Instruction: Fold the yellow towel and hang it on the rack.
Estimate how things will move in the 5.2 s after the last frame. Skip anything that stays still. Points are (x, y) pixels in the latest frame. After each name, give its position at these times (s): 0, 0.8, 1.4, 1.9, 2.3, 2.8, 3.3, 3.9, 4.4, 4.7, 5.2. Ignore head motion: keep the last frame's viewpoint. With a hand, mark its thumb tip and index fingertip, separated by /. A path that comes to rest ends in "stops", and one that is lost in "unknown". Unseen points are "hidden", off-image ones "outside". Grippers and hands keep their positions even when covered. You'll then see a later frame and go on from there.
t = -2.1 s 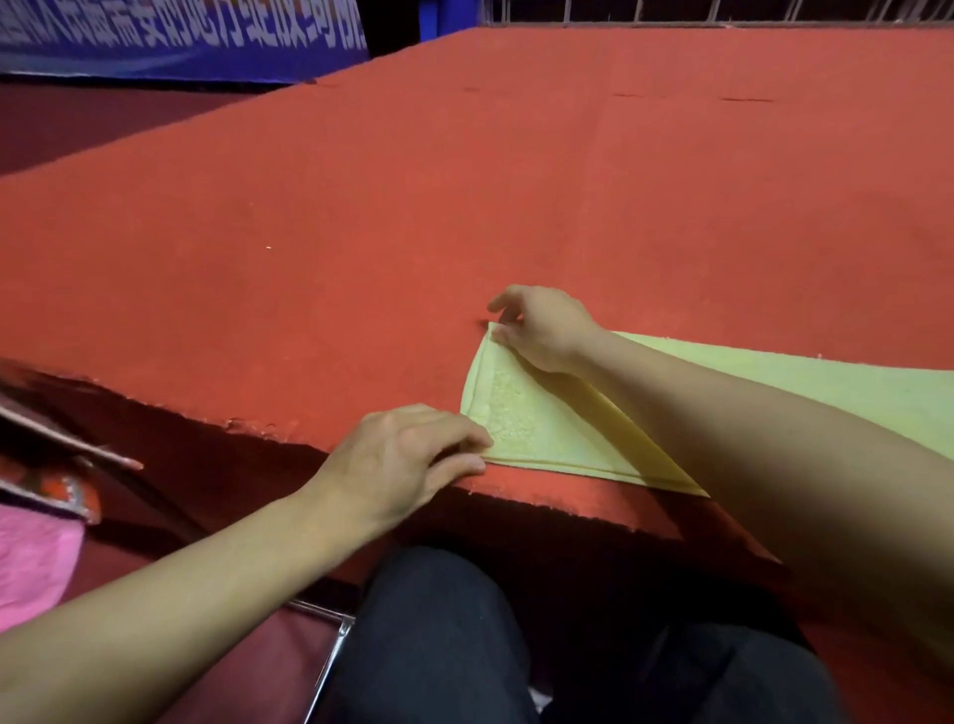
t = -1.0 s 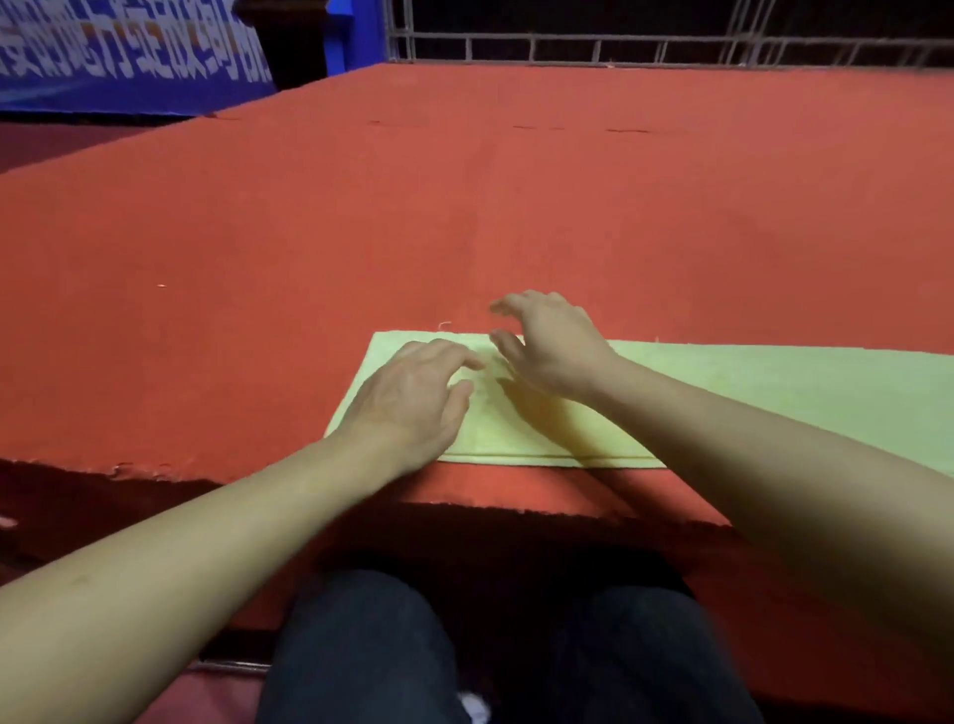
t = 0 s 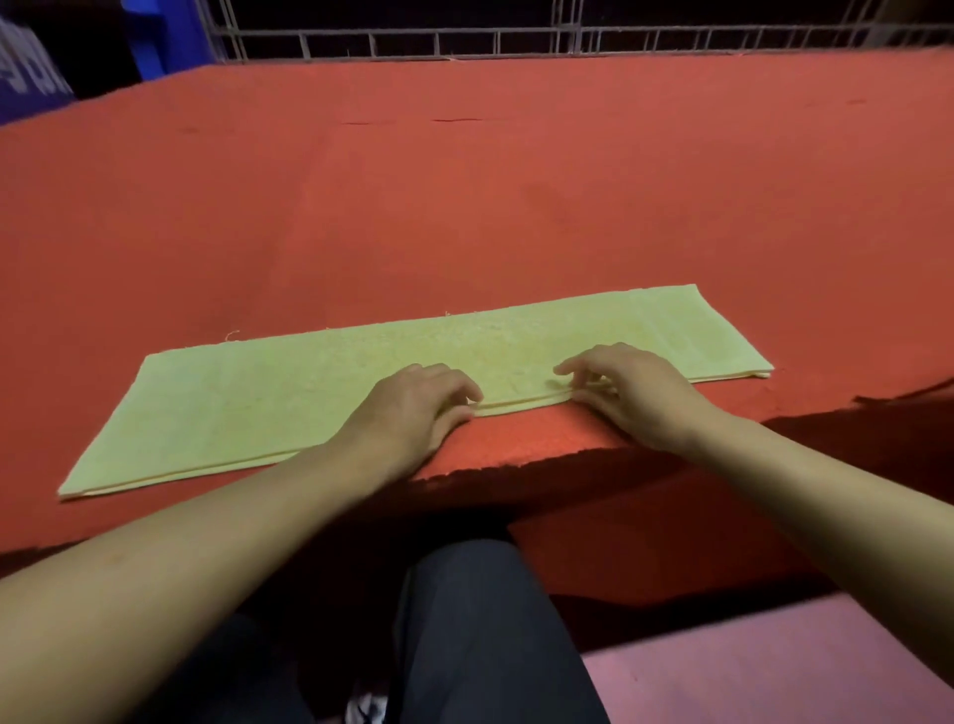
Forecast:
yellow towel: (440, 351) (471, 384) (467, 351) (455, 336) (455, 336) (513, 282) (546, 273) (649, 295) (659, 315) (587, 316) (425, 370)
left hand: (474, 405)/(477, 392) (475, 360)/(463, 325) (431, 292)/(436, 277) (464, 352)/(450, 318) (566, 336)/(565, 298) (605, 283)/(602, 280) (614, 291)/(616, 276) (672, 351)/(685, 327) (681, 372)/(689, 351) (633, 347)/(642, 332) (313, 325)/(323, 308)
right hand: (573, 393)/(556, 371) (495, 352)/(491, 323) (526, 285)/(508, 261) (467, 345)/(464, 313) (597, 318)/(600, 290) (688, 278)/(674, 259) (700, 279)/(688, 255) (780, 347)/(746, 300) (786, 344)/(748, 316) (716, 332)/(684, 298) (370, 325)/(341, 305)

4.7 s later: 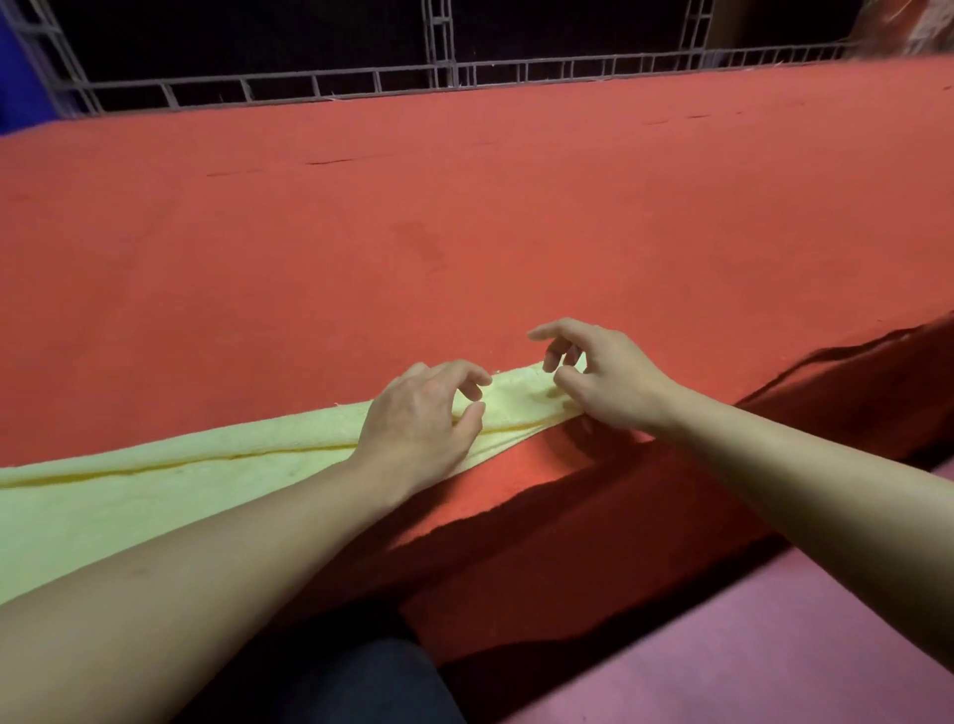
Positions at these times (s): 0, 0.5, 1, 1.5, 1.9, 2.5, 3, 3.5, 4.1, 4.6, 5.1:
yellow towel: (253, 463) (146, 520) (57, 572) (7, 564) outside (9, 590) outside (62, 568) (37, 596) (16, 611) (92, 584)
left hand: (481, 398)/(489, 380) (91, 441)/(107, 417) outside outside outside outside (161, 507)/(171, 473) (172, 460)/(193, 431) (184, 521)/(200, 494) (229, 532)/(239, 501) (249, 530)/(252, 496)
right hand: (561, 369)/(527, 337) (172, 426)/(133, 407) outside outside outside outside (267, 473)/(236, 441) (372, 413)/(340, 386) (421, 431)/(378, 389) (397, 452)/(364, 422) (423, 468)/(389, 436)

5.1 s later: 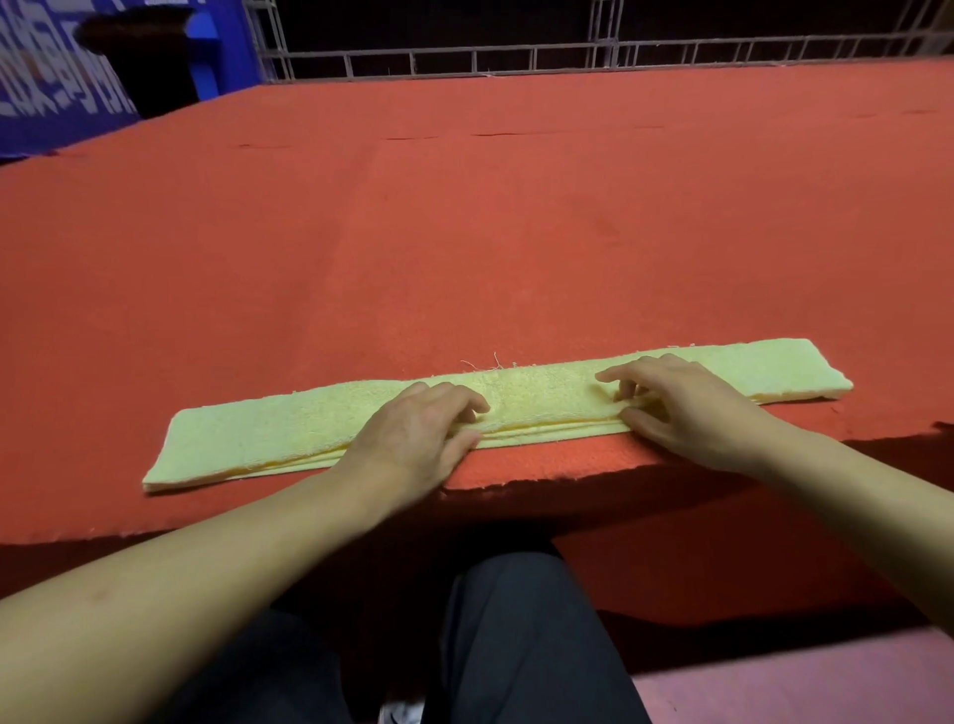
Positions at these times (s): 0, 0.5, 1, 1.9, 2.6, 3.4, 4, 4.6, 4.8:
yellow towel: (514, 403) (522, 406) (517, 409) (521, 401) (518, 412) (381, 418) (347, 394) (274, 420) (241, 421)
left hand: (482, 428)/(483, 402) (478, 443)/(488, 417) (502, 424)/(498, 371) (678, 392)/(686, 377) (491, 434)/(504, 418) (257, 427)/(270, 412) (188, 447)/(134, 402) (105, 454)/(86, 427) (96, 444)/(89, 411)
right hand: (624, 414)/(596, 380) (633, 417)/(602, 390) (534, 401)/(520, 367) (790, 389)/(749, 361) (552, 407)/(517, 387) (335, 407)/(322, 394) (180, 401)/(154, 368) (137, 430)/(116, 407) (144, 403)/(131, 380)

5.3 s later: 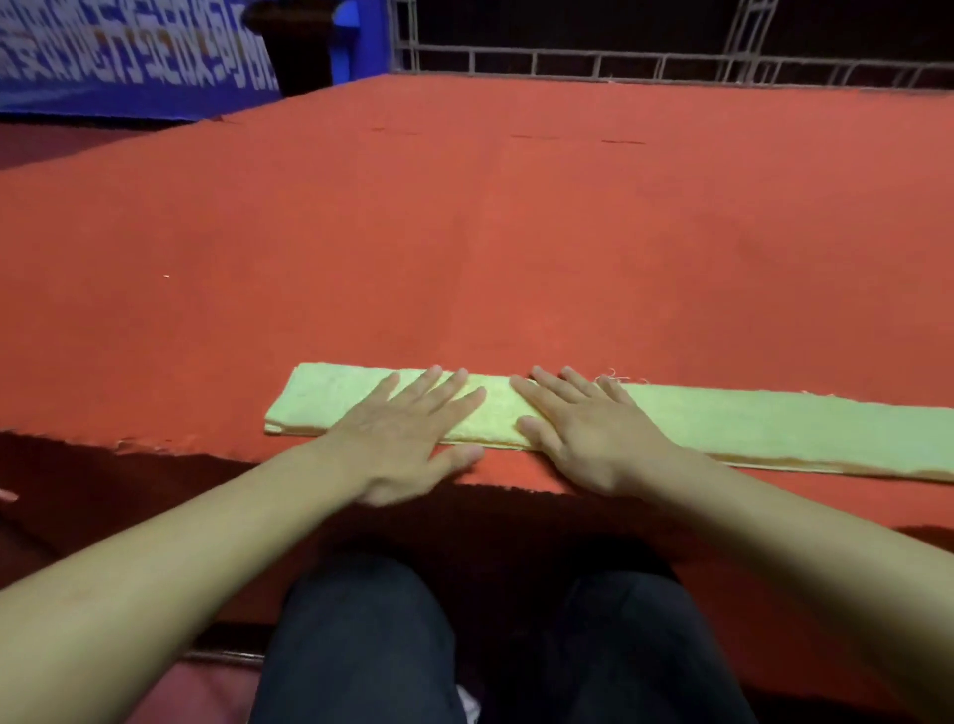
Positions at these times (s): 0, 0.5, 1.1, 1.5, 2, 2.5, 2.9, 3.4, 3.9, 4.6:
yellow towel: (656, 411) (656, 411) (656, 411) (656, 411) (802, 406) (846, 402) (807, 390) (649, 392) (405, 394) (491, 396)
left hand: (483, 451)/(485, 385) (713, 421)/(713, 366) (884, 458)/(880, 404) (952, 445)/(899, 425) (912, 423)/(923, 386) outside/(884, 332) (903, 364)/(848, 308) (574, 325)/(535, 263) (321, 359)/(286, 313) (359, 389)/(367, 349)
right hand: (522, 417)/(515, 374) (741, 404)/(726, 359) (890, 420)/(875, 381) (936, 391)/(923, 369) (943, 413)/(926, 368) outside/(948, 322) (895, 319)/(880, 288) (583, 285)/(574, 252) (329, 318)/(317, 292) (368, 396)/(374, 356)

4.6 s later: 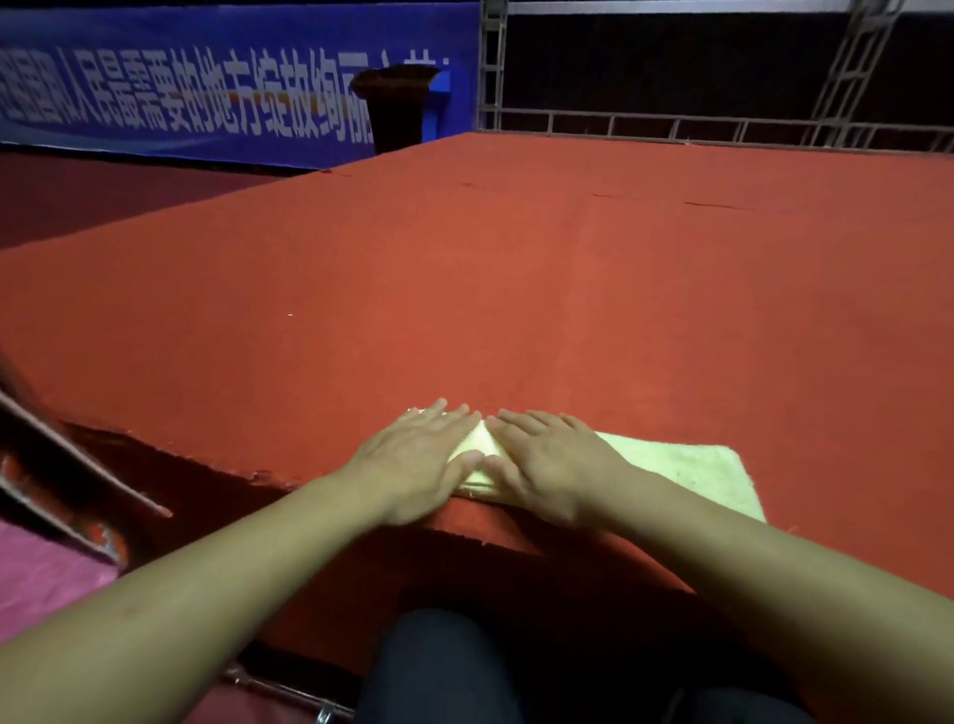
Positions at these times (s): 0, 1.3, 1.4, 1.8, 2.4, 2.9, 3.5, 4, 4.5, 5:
yellow towel: (611, 451) (611, 451) (611, 451) (611, 451) (581, 455) (592, 336) hidden hidden hidden hidden
left hand: (475, 448)/(480, 407) (577, 468)/(587, 417) (608, 466)/(619, 415) (629, 481)/(633, 431) (728, 433)/(728, 410) (583, 136)/(566, 88) unknown
right hand: (486, 458)/(487, 415) (615, 467)/(605, 421) (637, 462)/(626, 417) (684, 438)/(670, 409) (724, 446)/(727, 409) (600, 160)/(583, 86) unknown

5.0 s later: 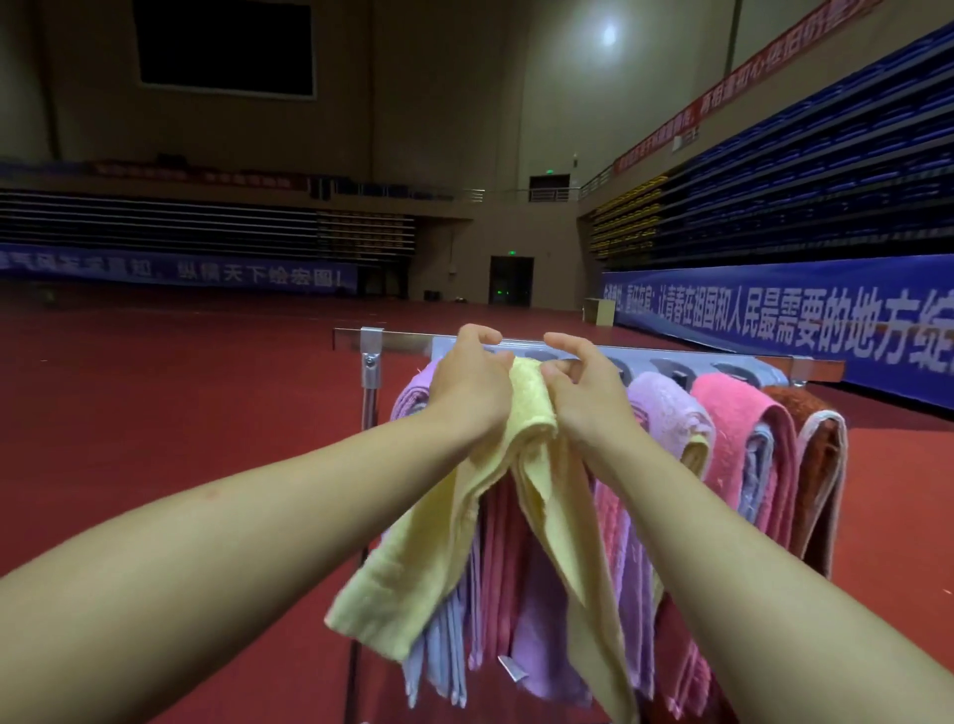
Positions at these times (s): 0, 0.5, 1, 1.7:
yellow towel: (514, 455) (502, 505) (502, 500) (505, 529)
left hand: (500, 345)/(501, 335) (516, 350)/(504, 346) (515, 346)/(503, 338) (498, 364)/(502, 357)
right hand: (549, 369)/(542, 337) (550, 359)/(550, 329) (542, 359)/(536, 337) (530, 371)/(528, 354)

